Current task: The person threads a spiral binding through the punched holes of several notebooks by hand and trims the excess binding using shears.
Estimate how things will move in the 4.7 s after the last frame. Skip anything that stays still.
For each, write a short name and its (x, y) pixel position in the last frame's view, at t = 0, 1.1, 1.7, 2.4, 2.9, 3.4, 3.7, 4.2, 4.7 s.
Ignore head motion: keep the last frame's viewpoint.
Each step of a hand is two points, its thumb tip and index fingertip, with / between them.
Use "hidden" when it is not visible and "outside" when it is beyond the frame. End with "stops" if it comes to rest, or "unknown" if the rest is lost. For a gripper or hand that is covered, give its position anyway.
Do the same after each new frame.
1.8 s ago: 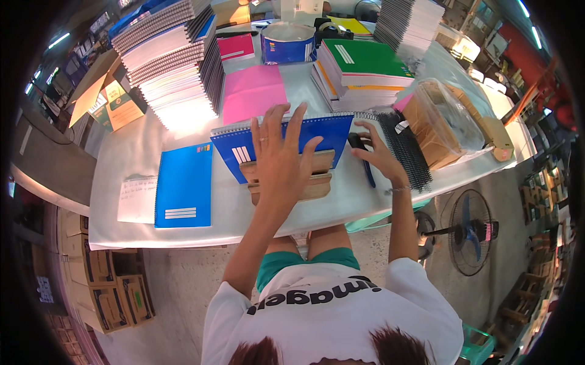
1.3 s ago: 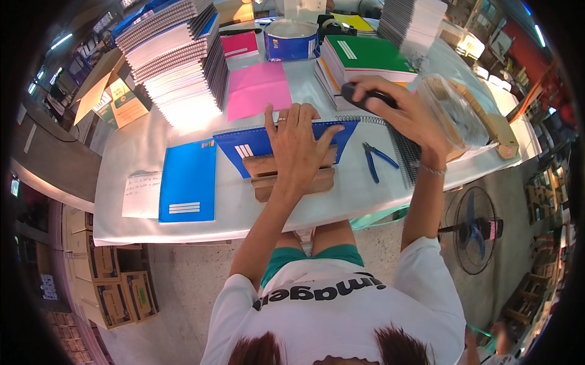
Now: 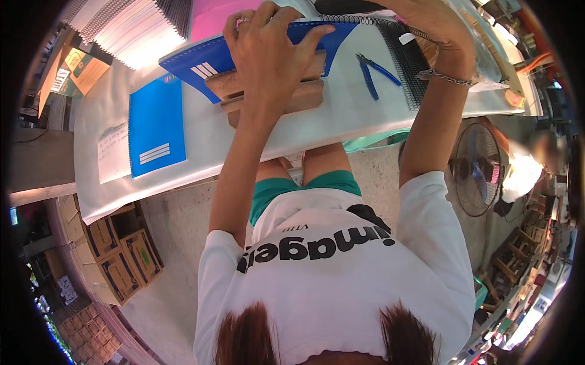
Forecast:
dark blue notebook: (256, 55) (256, 58) (260, 50) (262, 56) (262, 56) (270, 55) stops
black rubber pad: (343, 5) (322, 15) (302, 16) (298, 19) (340, 30) (327, 10) (326, 13) (327, 23) (316, 15)
wooden slotted stand: (271, 89) (271, 89) (271, 89) (271, 89) (271, 89) (275, 96) (260, 99) stops
black spiral coil: (358, 20) (337, 24) (349, 33) (347, 34) (337, 39) (324, 29) (322, 29) (321, 27) (316, 26)
left hand: (329, 32)/(291, 19) (325, 33)/(295, 21) (302, 35)/outside (278, 40)/(255, 26) (298, 43)/(267, 29) (290, 40)/(252, 28) (289, 40)/(252, 27) (283, 38)/(250, 24) (273, 36)/(241, 25)
right hand: outside/(333, 1) (310, 7)/(325, 16) (298, 12)/(289, 21) (308, 8)/(286, 12) (331, 50)/(333, 36) (318, 10)/(304, 22) outside/(304, 8) (321, 36)/(313, 33) (306, 18)/(299, 23)

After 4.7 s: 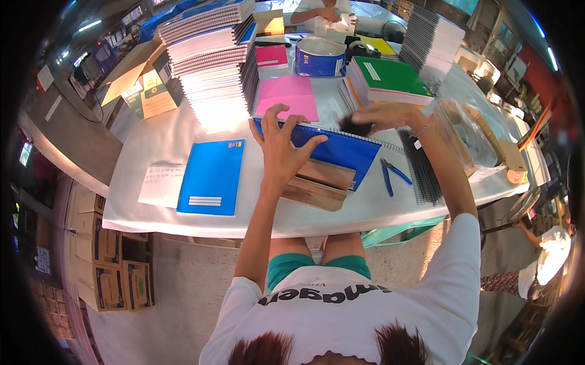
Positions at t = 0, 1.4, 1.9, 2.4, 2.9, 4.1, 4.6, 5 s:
black rubber pad: (356, 126) (348, 123) (340, 116) (364, 123) (342, 117) (338, 116) (323, 106) (322, 112)
black spiral coil: (355, 136) (347, 132) (346, 131) (346, 130) (343, 129) (338, 129) (335, 129) (333, 129)
left hand: (325, 139)/(304, 124) (312, 134)/(293, 121) (311, 132)/(293, 119) (309, 132)/(293, 118) (303, 132)/(288, 116) (301, 132)/(283, 117) stops
right hand: (349, 129)/(342, 129) (337, 114)/(339, 118) (333, 106)/(325, 114) (356, 135)/(357, 123) (330, 117)/(330, 121) (322, 120)/(326, 122) (319, 109)/(313, 116) (308, 105)/(304, 114)

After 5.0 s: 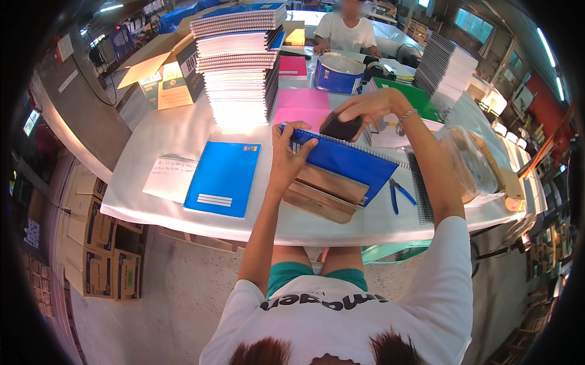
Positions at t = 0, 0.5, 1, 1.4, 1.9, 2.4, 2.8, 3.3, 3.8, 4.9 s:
black rubber pad: (342, 127) (361, 137) (353, 137) (341, 135) (335, 139) (320, 149) hidden hidden hidden (384, 103)
black spiral coil: (350, 145) (348, 142) (345, 141) (342, 140) (335, 151) (344, 153) (350, 154) (349, 152) (347, 154) (338, 149)
left hand: (316, 143)/(306, 128) (313, 140)/(307, 127) (311, 137)/(294, 118) (310, 138)/(295, 131) (311, 153)/(296, 147) (309, 156)/(294, 149) (307, 157)/(293, 149) (307, 156)/(292, 146) (307, 158)/(288, 148) (308, 158)/(293, 143)
right hand: (331, 119)/(324, 127) (346, 141)/(348, 134) (331, 141)/(329, 138) (324, 144)/(319, 141) (325, 130)/(330, 133) (320, 146)/(319, 140) (318, 144)/(314, 137) (301, 138)/(310, 140) (300, 137)/(307, 140) (395, 106)/(389, 101)

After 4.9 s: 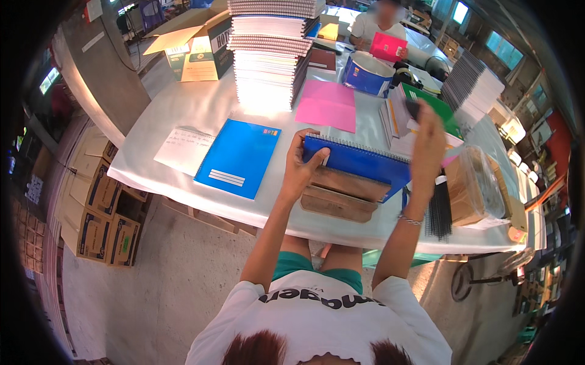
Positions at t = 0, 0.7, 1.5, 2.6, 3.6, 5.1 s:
dark blue notebook: (355, 164) (363, 162) (358, 164) (356, 166) (246, 160) (246, 162)
black rubber pad: (413, 109) (407, 180) stops
blue-handled cutters: (406, 193) (411, 200) (407, 206) (360, 210) (407, 208) (406, 207)
black spiral coil: (359, 146) (370, 149) (369, 152) (367, 156) (274, 176) (274, 172)
left hand: (329, 150)/(316, 133) (329, 166)/(317, 159) (328, 161)/(324, 152) (325, 172)/(325, 150) (275, 152)/(259, 138) (228, 139)/(215, 134)
right hand: (422, 114)/(416, 108) (405, 204)/(420, 191) (396, 208)/(415, 193) (351, 219)/(361, 193) (405, 211)/(411, 200) (407, 211)/(413, 201)

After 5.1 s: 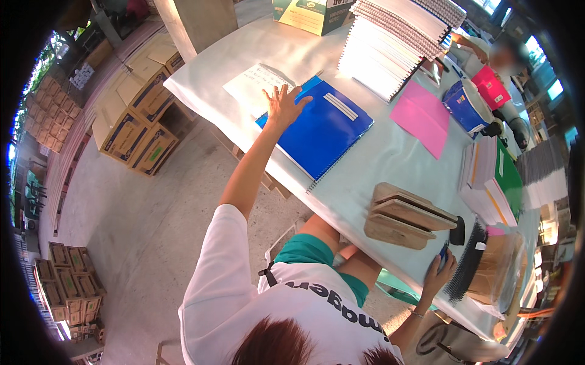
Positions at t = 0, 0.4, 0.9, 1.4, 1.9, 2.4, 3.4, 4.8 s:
dark blue notebook: (319, 130) (319, 129) (319, 129) (313, 121) (315, 120) (312, 113) (335, 117) (335, 117)
blue-handled cutters: (443, 255) (444, 258) (445, 258) (444, 258) (470, 268) stops
wooden slotted stand: (406, 215) (406, 215) (406, 215) (406, 215) (406, 215) (406, 215) (395, 216) (462, 241)
green notebook: (508, 178) (508, 178) (508, 178) (508, 178) (508, 178) (504, 176) (497, 180) (469, 231)
black spiral coil: (343, 155) (342, 154) (341, 154) (344, 142) (332, 142) (324, 137) (350, 143) (350, 143)
left hand: (311, 100)/(298, 88) (301, 103)/(293, 95) (310, 116)/(296, 100) (337, 153)/(335, 129) (275, 149)/(296, 130) (266, 135)/(280, 126) (364, 195)/(374, 172) (475, 201)/(484, 190)
right hand: (439, 257)/(448, 251) (438, 256)/(448, 250) (441, 255)/(449, 248) (450, 255)/(457, 249) (485, 237)/(490, 231) (516, 208)/(521, 206) (510, 208)/(514, 212) (455, 250)/(469, 245)

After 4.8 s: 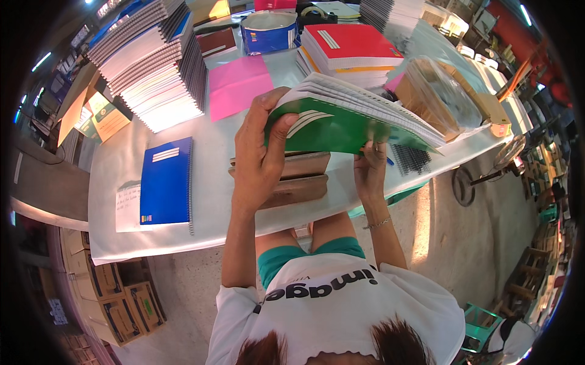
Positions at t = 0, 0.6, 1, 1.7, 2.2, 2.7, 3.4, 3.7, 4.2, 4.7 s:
green notebook: (343, 126) (297, 135) (271, 148) (269, 147) (266, 145) (263, 146) (263, 163) (263, 161) (261, 146) (260, 144)
black spiral coil: hidden hidden hidden (388, 125) (378, 103) (368, 130) (358, 163) (358, 163) (356, 135) (359, 131)
left hand: (289, 115)/(288, 95) (233, 135)/(224, 117) (243, 172)/(225, 153) (184, 130)/(204, 122) (313, 143)/(294, 117) (339, 139)/(318, 128) (334, 173)/(328, 165) (336, 167)/(330, 153) (346, 148)/(330, 125) (345, 142)/(332, 122)
right hand: (366, 143)/(376, 123) (339, 155)/(343, 138) (354, 143)/(350, 124) (384, 97)/(385, 97) (369, 105)/(361, 95) (358, 132)/(353, 124) (355, 170)/(347, 161) (356, 172)/(350, 161) (355, 138)/(349, 131) (354, 138)/(351, 125)

